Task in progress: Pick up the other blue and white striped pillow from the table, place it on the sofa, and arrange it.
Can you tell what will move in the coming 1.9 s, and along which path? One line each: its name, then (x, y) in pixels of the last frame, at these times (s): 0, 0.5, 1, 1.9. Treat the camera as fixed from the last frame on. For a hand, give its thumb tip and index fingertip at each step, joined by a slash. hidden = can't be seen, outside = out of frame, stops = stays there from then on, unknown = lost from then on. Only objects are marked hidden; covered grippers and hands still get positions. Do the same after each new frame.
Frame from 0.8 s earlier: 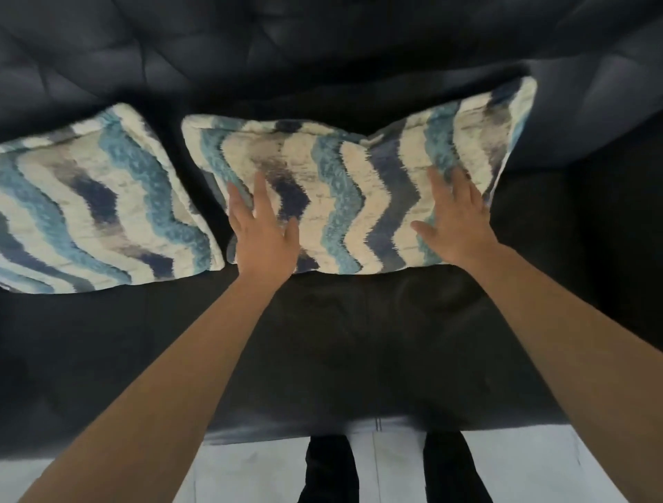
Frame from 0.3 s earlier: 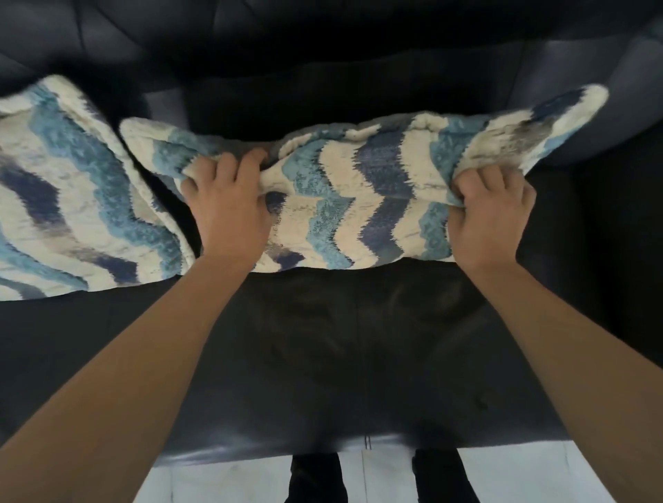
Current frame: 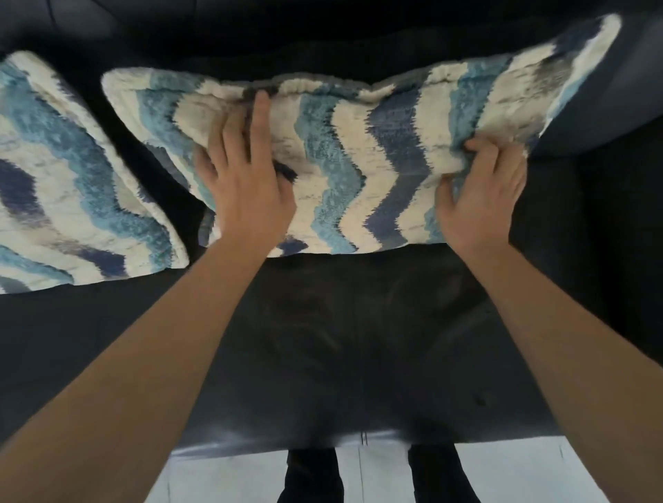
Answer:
blue and white striped pillow: (363, 164) (352, 155) stops
left hand: (278, 175)/(252, 102) (296, 205)/(258, 160) (330, 238)/(323, 190) (317, 189)/(275, 153)
right hand: (448, 180)/(472, 146) (351, 176)/(361, 114) (388, 239)/(398, 192) (379, 192)/(444, 151)

